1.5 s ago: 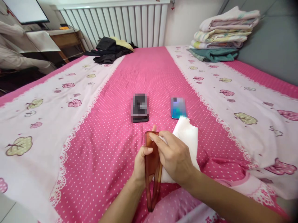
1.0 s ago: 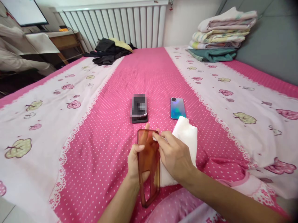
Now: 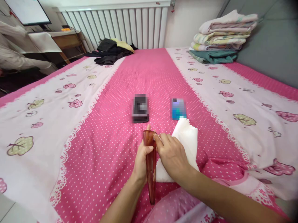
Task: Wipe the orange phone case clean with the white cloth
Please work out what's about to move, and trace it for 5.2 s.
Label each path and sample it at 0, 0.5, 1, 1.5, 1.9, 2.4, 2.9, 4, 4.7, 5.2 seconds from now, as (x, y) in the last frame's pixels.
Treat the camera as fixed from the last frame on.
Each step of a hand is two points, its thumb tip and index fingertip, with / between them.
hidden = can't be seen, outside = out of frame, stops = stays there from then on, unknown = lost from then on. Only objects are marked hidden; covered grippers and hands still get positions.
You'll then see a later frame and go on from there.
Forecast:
translucent orange phone case: (151, 164) (153, 166) (149, 164) (148, 162) (150, 165) (153, 169) (150, 168) (142, 162) (141, 162) (143, 159)
white cleaning cloth: (185, 147) (185, 147) (185, 147) (176, 157) (183, 146) (183, 144) (183, 145) (173, 160) (174, 157) (175, 162)
left hand: (153, 146)/(154, 135) (158, 150)/(159, 135) (153, 147)/(151, 127) (145, 143)/(148, 129) (150, 146)/(149, 125) (152, 147)/(155, 132) (148, 145)/(154, 135) (138, 142)/(139, 124) (134, 143)/(140, 122) (139, 148)/(137, 125)
right hand: (161, 141)/(156, 139) (164, 142)/(158, 143) (160, 144)/(152, 145) (165, 135)/(157, 132) (158, 139)/(154, 136) (161, 139)/(158, 143) (161, 143)/(158, 149) (158, 138)/(158, 140) (162, 134)/(164, 133) (153, 145)/(154, 147)

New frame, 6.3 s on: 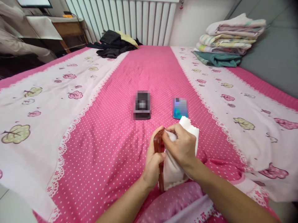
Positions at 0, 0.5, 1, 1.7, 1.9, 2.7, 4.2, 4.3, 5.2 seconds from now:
translucent orange phone case: (161, 156) (156, 155) (156, 155) (150, 152) (155, 156) (157, 160) hidden (159, 163) (153, 159)
white cleaning cloth: (179, 158) (178, 159) (179, 157) (178, 157) (177, 159) (179, 160) (187, 148) (187, 149) (176, 162)
left hand: (164, 154)/(161, 129) (159, 150)/(156, 128) (159, 149)/(159, 131) (145, 142)/(155, 131) (150, 143)/(160, 132) (154, 144)/(160, 129) unknown
right hand: (167, 132)/(167, 135) (159, 137)/(163, 141) (162, 136)/(163, 140) (158, 136)/(160, 140) (163, 132)/(162, 133) (165, 136)/(158, 133) (160, 141)/(149, 136) (160, 141)/(149, 135) (164, 134)/(157, 130)

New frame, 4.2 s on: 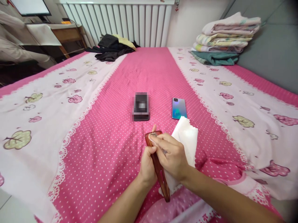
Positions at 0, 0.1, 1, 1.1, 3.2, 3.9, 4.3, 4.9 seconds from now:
translucent orange phone case: hidden (158, 164) (152, 160) (152, 160) (133, 164) (102, 139) (109, 143) (134, 155)
white cleaning cloth: (185, 149) (185, 149) (175, 163) (175, 161) (189, 152) (180, 159) (178, 160) (184, 155)
right hand: (158, 142)/(148, 137) (159, 142)/(147, 137) (163, 135)/(155, 131) (167, 132)/(160, 128) (158, 133)/(157, 135) (152, 148)/(156, 147) (150, 151)/(152, 153) (142, 162)/(146, 164)

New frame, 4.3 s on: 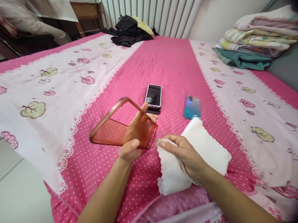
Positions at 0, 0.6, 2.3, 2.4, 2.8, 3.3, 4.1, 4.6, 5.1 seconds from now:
translucent orange phone case: (125, 127) (147, 144) (142, 140) (143, 140) (146, 140) (124, 127) (140, 134) (137, 135) (148, 132)
left hand: (140, 142)/(148, 106) (158, 157)/(167, 122) (155, 152)/(167, 121) (155, 153)/(167, 122) (155, 154)/(170, 125) (128, 140)/(148, 108) (149, 149)/(164, 118) (149, 151)/(163, 120) (155, 146)/(163, 124)
right hand: (161, 143)/(162, 146) (149, 153)/(153, 155) (157, 145)/(160, 152) (157, 145)/(161, 153) (160, 142)/(162, 149) (168, 137)/(176, 146) (174, 139)/(168, 138) (161, 147)/(155, 143) (156, 152)/(153, 158)

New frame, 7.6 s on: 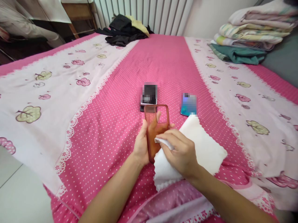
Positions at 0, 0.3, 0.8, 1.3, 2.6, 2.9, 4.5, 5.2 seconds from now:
translucent orange phone case: (156, 131) (160, 131) (168, 135) (154, 146) (140, 140) (145, 145) (152, 154) (152, 149)
white cleaning cloth: (192, 154) (191, 154) (185, 159) (185, 155) (186, 155) (188, 155) (191, 156) (190, 156)
left hand: (146, 119)/(161, 113) (153, 122)/(167, 117) (169, 131)/(184, 144) (153, 123)/(172, 130) (171, 163)/(161, 119) (177, 170)/(169, 123) (186, 174)/(178, 128) (186, 171)/(179, 131)
right hand: (163, 140)/(156, 138) (166, 133)/(163, 132) (181, 120)/(181, 121) (182, 120)/(181, 128) (172, 126)/(175, 126) (172, 124)/(171, 126) (174, 126)/(170, 127) (171, 132)/(170, 127)

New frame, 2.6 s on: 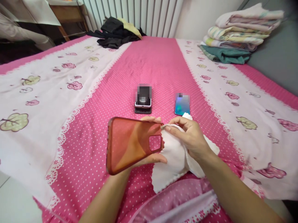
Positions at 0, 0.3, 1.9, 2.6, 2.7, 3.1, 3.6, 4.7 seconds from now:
translucent orange phone case: (134, 144) (139, 148) (146, 157) (147, 152) (144, 149) (133, 139) hidden (146, 154)
left hand: (166, 164)/(154, 121) (172, 172)/(162, 125) (181, 174)/(171, 129) (181, 171)/(172, 132) unknown
right hand: (165, 127)/(169, 127) (166, 126)/(166, 127) (168, 127)/(164, 128) (165, 133)/(164, 128) (165, 133)/(165, 127) (168, 130)/(172, 131) (166, 125)/(168, 126) (166, 130)/(170, 138)

